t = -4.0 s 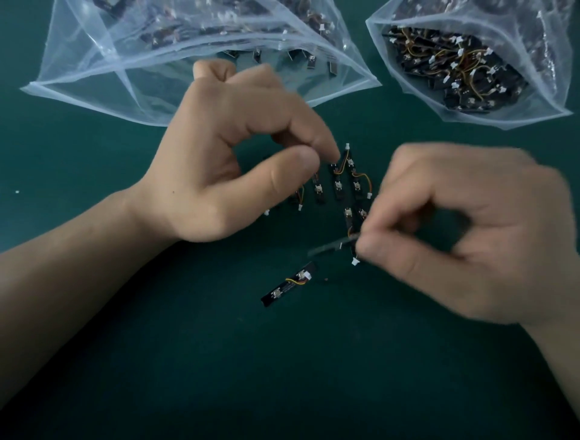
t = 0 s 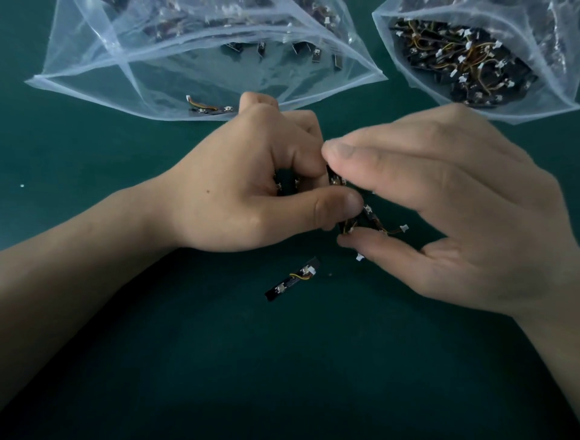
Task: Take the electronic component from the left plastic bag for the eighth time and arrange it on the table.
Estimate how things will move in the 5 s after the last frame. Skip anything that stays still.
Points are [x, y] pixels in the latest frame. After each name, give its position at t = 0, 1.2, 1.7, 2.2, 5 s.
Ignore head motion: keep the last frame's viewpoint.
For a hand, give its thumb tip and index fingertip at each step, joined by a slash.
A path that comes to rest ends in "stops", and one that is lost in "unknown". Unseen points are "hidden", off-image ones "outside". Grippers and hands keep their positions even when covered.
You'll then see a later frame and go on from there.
black circuit strip with orange wires: [292, 279] [292, 279] [292, 279] [329, 199] hidden

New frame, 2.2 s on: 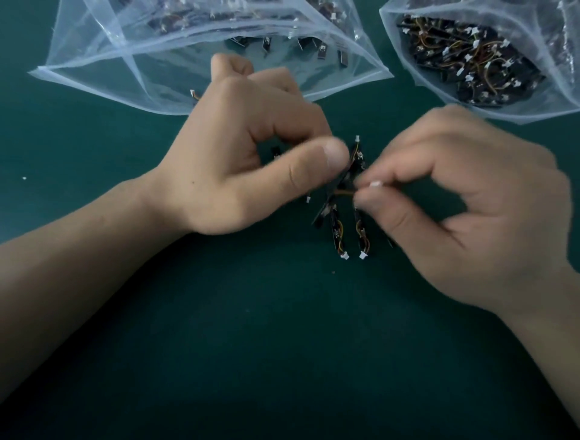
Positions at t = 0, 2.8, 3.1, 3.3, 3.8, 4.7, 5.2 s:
black circuit strip with orange wires: [333, 195] hidden [315, 239] stops

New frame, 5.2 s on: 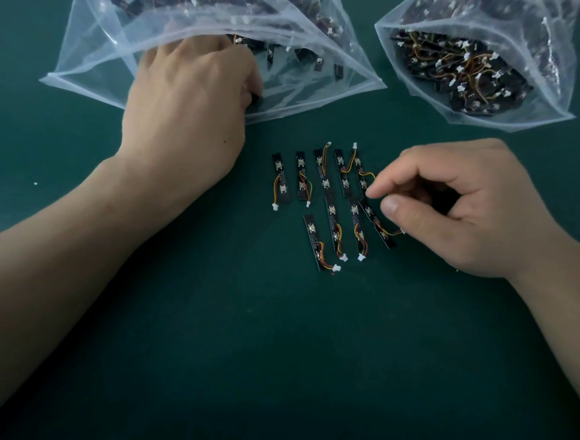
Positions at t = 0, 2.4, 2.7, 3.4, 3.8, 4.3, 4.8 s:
black circuit strip with orange wires: hidden hidden [371, 135] [291, 170] [252, 187] [243, 200] [281, 249]

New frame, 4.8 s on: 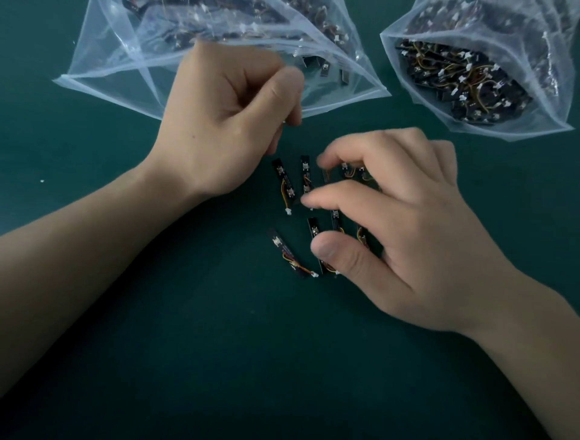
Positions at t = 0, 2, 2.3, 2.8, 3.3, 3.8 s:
left hand: [284, 82]/[284, 125] [295, 176]/[301, 163] [299, 178]/[302, 165] [298, 181]/[269, 166] [338, 259]/[308, 218] [359, 217]/[293, 189]
right hand: [313, 223]/[312, 203] [292, 278]/[279, 259] [296, 276]/[290, 265] [406, 181]/[396, 177] [391, 229]/[372, 226] [391, 233]/[380, 231]

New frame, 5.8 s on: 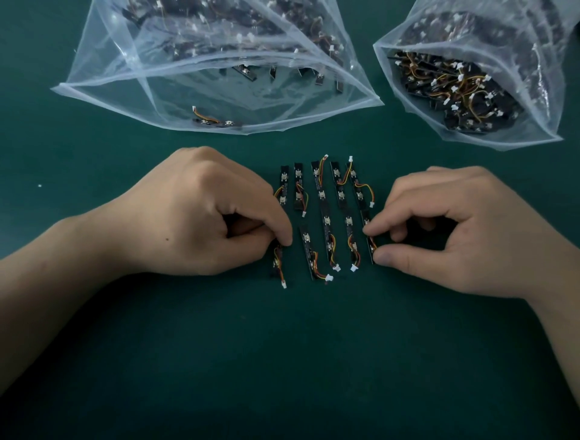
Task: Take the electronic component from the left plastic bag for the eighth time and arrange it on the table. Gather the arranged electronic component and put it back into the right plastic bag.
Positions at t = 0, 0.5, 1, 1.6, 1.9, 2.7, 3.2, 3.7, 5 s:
black circuit strip with orange wires: [277, 258] [278, 249] [278, 249] [278, 249] [278, 249] [278, 249] [295, 253] hidden hidden
bunch of wired black circuit strips: hidden hidden hidden hidden hidden [376, 146] [386, 200] [344, 233] [346, 181]
left hand: [268, 231]/[290, 243] [253, 212]/[256, 211] [241, 180]/[255, 185] [240, 180]/[258, 184] [282, 179]/[284, 177] [277, 198]/[324, 199] [289, 243]/[331, 205] [313, 249]/[345, 176] [316, 194]/[327, 135]
right hand: [374, 258]/[369, 242] [395, 208]/[416, 234] [391, 189]/[387, 189] [390, 190]/[387, 190] [384, 171]/[376, 183] [368, 150]/[386, 153] [387, 225]/[405, 215] [363, 187]/[366, 185] [377, 192]/[372, 190]

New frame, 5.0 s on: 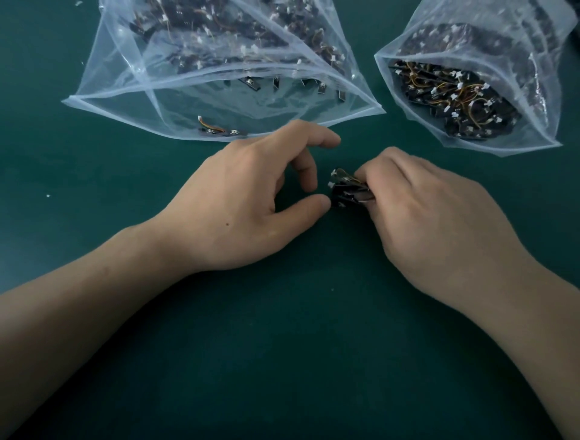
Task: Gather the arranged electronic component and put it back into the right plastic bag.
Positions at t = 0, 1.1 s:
bunch of wired black circuit strips: [350, 188] [454, 104]
left hand: [322, 200]/[331, 143] [318, 202]/[333, 174]
right hand: [380, 198]/[375, 196] [471, 119]/[467, 106]

